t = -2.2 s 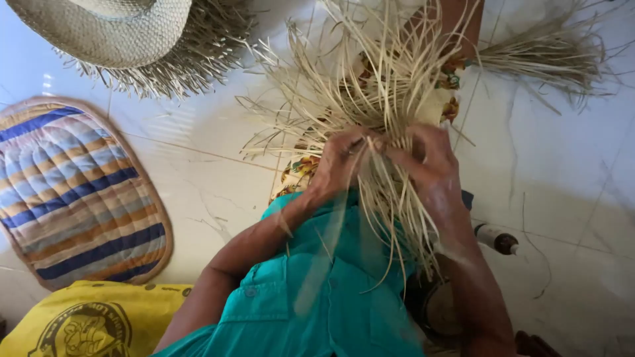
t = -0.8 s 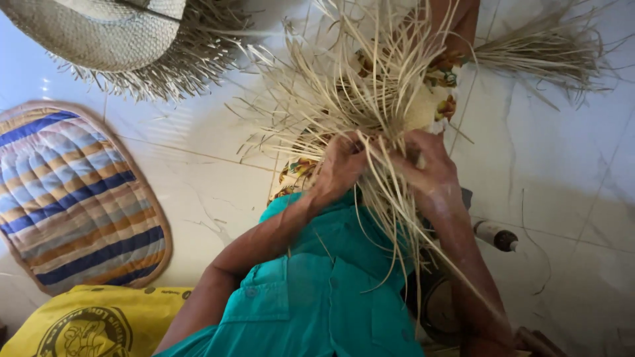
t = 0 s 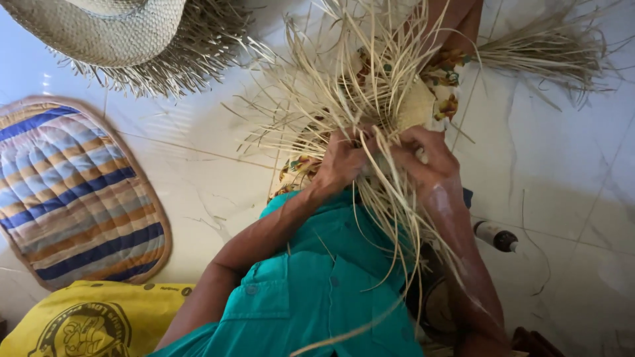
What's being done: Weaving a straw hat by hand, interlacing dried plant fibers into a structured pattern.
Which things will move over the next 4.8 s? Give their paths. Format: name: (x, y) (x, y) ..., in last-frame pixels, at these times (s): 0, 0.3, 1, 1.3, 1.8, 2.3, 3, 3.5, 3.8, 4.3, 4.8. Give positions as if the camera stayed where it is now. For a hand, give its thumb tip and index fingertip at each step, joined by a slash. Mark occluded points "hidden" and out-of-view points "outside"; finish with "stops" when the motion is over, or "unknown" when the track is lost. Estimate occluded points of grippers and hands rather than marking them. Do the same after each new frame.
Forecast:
partly woven straw hat with loose fibers: (387, 124) (388, 122) (387, 127) (388, 128) (387, 128) (386, 125) (385, 127) (383, 130) (385, 130) (386, 138) (387, 128)
left hand: (385, 141)/(379, 149) (380, 147)/(386, 142) (385, 162)/(383, 146) (383, 155)/(387, 147) (383, 148)/(386, 144) (385, 152)/(383, 145) (384, 141)/(386, 138) (382, 155)/(384, 151) (386, 138)/(385, 138) (317, 64)/(325, 70) (393, 143)/(382, 139)
right hand: (396, 149)/(402, 129) (398, 131)/(379, 123) (388, 136)/(386, 135) (397, 141)/(390, 138) (379, 173)/(384, 154) (389, 132)/(393, 130) (401, 133)/(389, 131) (398, 161)/(387, 156) (395, 187)/(385, 164) (393, 206)/(376, 196) (401, 208)/(384, 193)

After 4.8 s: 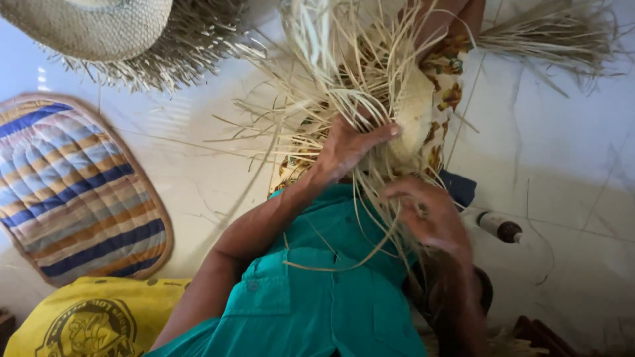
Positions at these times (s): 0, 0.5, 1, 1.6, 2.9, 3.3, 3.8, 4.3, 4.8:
left hand: (395, 135)/(384, 131) (406, 129)/(394, 132) (391, 143)/(385, 126) (405, 111)/(390, 142) (392, 144)/(389, 136) (401, 130)/(396, 125) (360, 168)/(361, 161) (353, 155)/(354, 151) (365, 138)/(368, 135)
right hand: (403, 202)/(386, 187) (407, 131)/(395, 108) (416, 123)/(411, 123) (420, 119)/(409, 123) (327, 183)/(339, 190) (314, 188)/(328, 199) (318, 191)/(327, 196) (461, 127)/(452, 91) (374, 136)/(373, 131)

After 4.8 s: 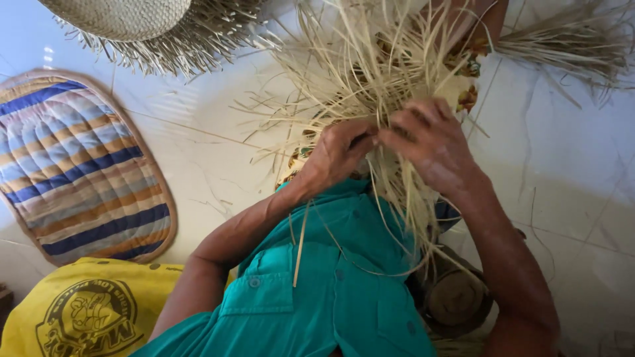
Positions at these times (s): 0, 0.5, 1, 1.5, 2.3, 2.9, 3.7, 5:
left hand: (377, 137)/(379, 134) (380, 133)/(384, 133) (388, 141)/(387, 138) (379, 138)/(382, 137) (387, 142)/(386, 143) (386, 143)/(378, 147) (379, 142)/(385, 143) (386, 141)/(387, 138)
right hand: (385, 135)/(385, 130) (390, 134)/(390, 134) (389, 130)/(383, 127) (389, 143)/(386, 133) (391, 139)/(392, 125) (385, 129)/(389, 125) (389, 136)/(394, 122) (396, 144)/(404, 126)

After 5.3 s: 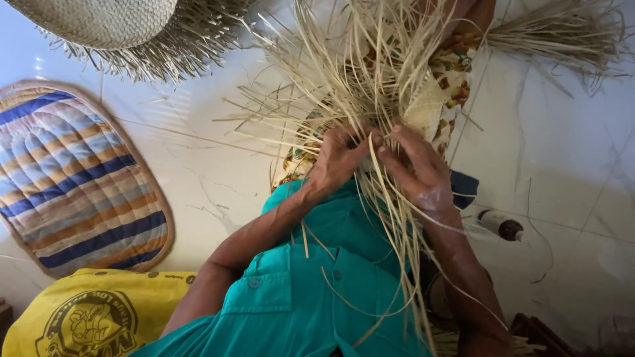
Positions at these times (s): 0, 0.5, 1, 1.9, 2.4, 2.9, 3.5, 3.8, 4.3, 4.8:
left hand: (379, 137)/(382, 137) (375, 133)/(380, 136) (382, 143)/(382, 132) (381, 145)/(386, 141) (384, 150)/(385, 139) (377, 141)/(381, 142) (384, 144)/(382, 139) (378, 136)/(379, 135) (385, 125)/(383, 120) (361, 101)/(361, 112)
right hand: (388, 156)/(380, 139) (391, 142)/(398, 114) (385, 137)/(395, 111) (392, 144)/(403, 124) (394, 133)/(389, 124) (396, 157)/(389, 144) (388, 127)/(397, 126) (403, 162)/(408, 150) (371, 178)/(357, 171) (383, 187)/(375, 197)

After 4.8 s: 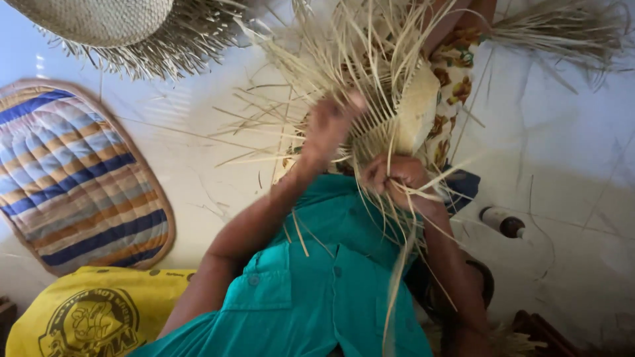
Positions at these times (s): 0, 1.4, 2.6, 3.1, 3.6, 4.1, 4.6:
partly woven straw hat with loose fibers: (393, 119) (390, 115) (398, 116) (401, 121) stops
left hand: (359, 97)/(360, 108) (392, 124)/(395, 132) (404, 130)/(401, 128) (407, 142)/(402, 141) (418, 142)/(407, 137) (413, 139)/(406, 134) (416, 141)/(413, 126)
right hand: (383, 184)/(376, 195) (429, 123)/(411, 117) (423, 122)/(411, 109) (433, 128)/(442, 129) (442, 133)/(433, 125) (426, 133)/(422, 122) (424, 135)/(425, 132)

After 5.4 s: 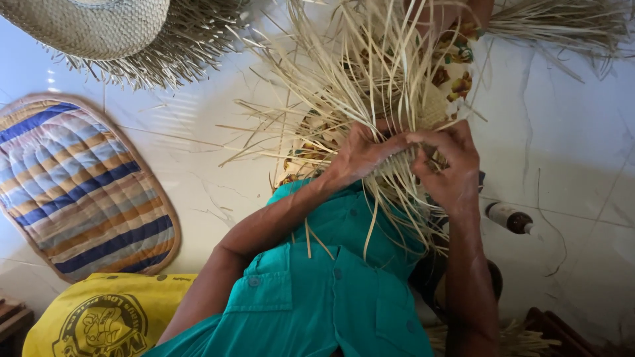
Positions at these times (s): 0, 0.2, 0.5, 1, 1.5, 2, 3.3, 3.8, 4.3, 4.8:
left hand: (406, 144)/(412, 137) (402, 140)/(407, 135) (408, 145)/(409, 135) (406, 143)/(403, 140) (410, 145)/(407, 136) (401, 147)/(399, 145) (391, 158)/(363, 159) (357, 168)/(359, 162) (352, 155)/(358, 154) (367, 157)/(367, 150)
right hand: (419, 146)/(412, 138) (421, 149)/(413, 141) (426, 146)/(413, 128) (422, 140)/(414, 136) (420, 144)/(417, 144) (338, 181)/(349, 192) (324, 188)/(333, 196) (325, 197)/(330, 202) (430, 142)/(431, 108) (378, 142)/(375, 137)

